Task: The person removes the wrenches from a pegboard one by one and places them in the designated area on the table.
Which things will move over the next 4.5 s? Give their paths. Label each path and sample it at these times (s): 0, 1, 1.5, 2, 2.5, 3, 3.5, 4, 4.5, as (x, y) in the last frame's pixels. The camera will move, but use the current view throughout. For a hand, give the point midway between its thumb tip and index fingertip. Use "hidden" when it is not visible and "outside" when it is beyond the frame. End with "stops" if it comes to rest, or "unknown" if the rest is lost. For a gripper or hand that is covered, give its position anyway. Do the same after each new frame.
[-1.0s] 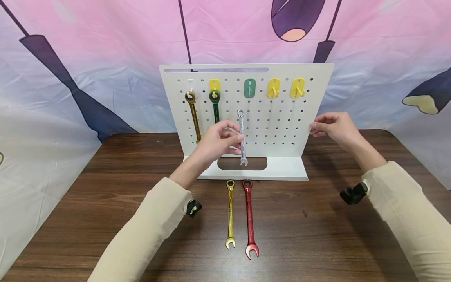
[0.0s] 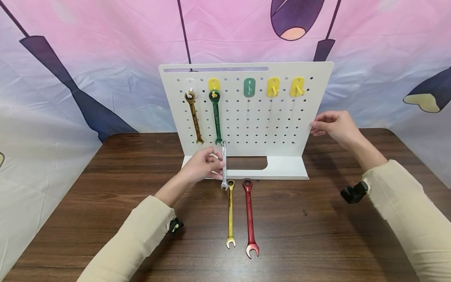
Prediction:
small silver wrench: (225, 166) (217, 192) (214, 197) (215, 203) stops
left hand: (218, 162) (211, 188) (208, 193) (209, 199) (209, 199) (208, 201) (205, 199) (202, 194) (199, 185)

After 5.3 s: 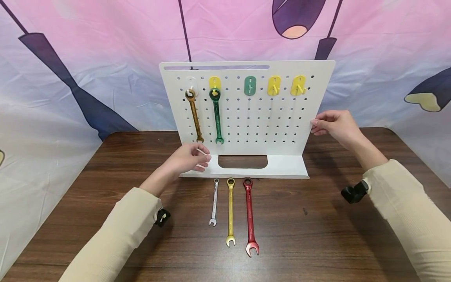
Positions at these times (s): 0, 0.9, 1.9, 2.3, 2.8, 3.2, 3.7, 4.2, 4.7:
left hand: (203, 157) (209, 135) (212, 121) (211, 115) (210, 109) stops

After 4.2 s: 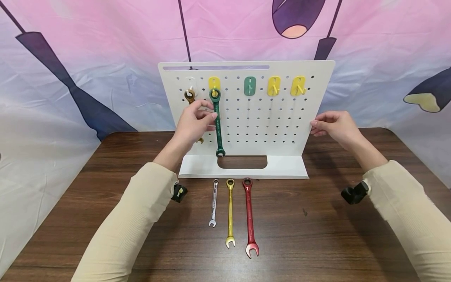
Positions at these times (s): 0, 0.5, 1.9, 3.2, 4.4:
green wrench: (218, 123) (218, 124) (216, 128) (203, 166) (198, 196)
left hand: (209, 111) (209, 111) (208, 112) (195, 150) (191, 179)

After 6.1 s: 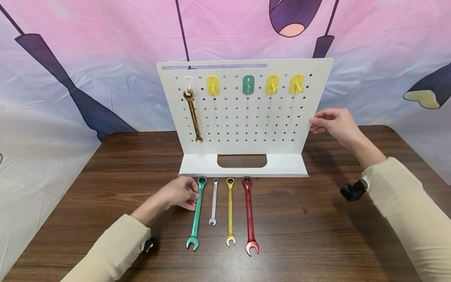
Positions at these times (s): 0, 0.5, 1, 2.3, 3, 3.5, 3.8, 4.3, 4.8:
gold wrench: (193, 115) (193, 115) (193, 115) (193, 115) (193, 115) (194, 116) (194, 116) (193, 121) (193, 124)
left hand: (192, 196) (191, 196) (186, 182) (184, 142) (185, 124) (189, 114) stops

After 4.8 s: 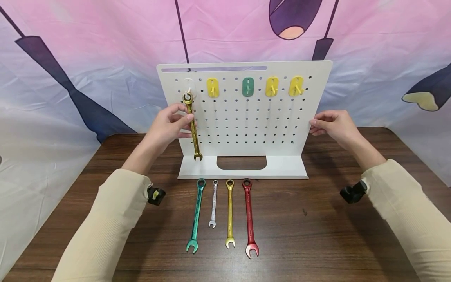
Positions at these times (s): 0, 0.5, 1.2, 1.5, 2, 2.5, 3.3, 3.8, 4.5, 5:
gold wrench: (193, 126) (193, 128) (190, 127) (190, 127) (189, 127) (187, 143) (184, 177) (182, 189) (179, 209) (178, 212)
left hand: (186, 115) (186, 115) (185, 113) (184, 112) (184, 112) (182, 129) (179, 164) (178, 174) (178, 193) (177, 197)

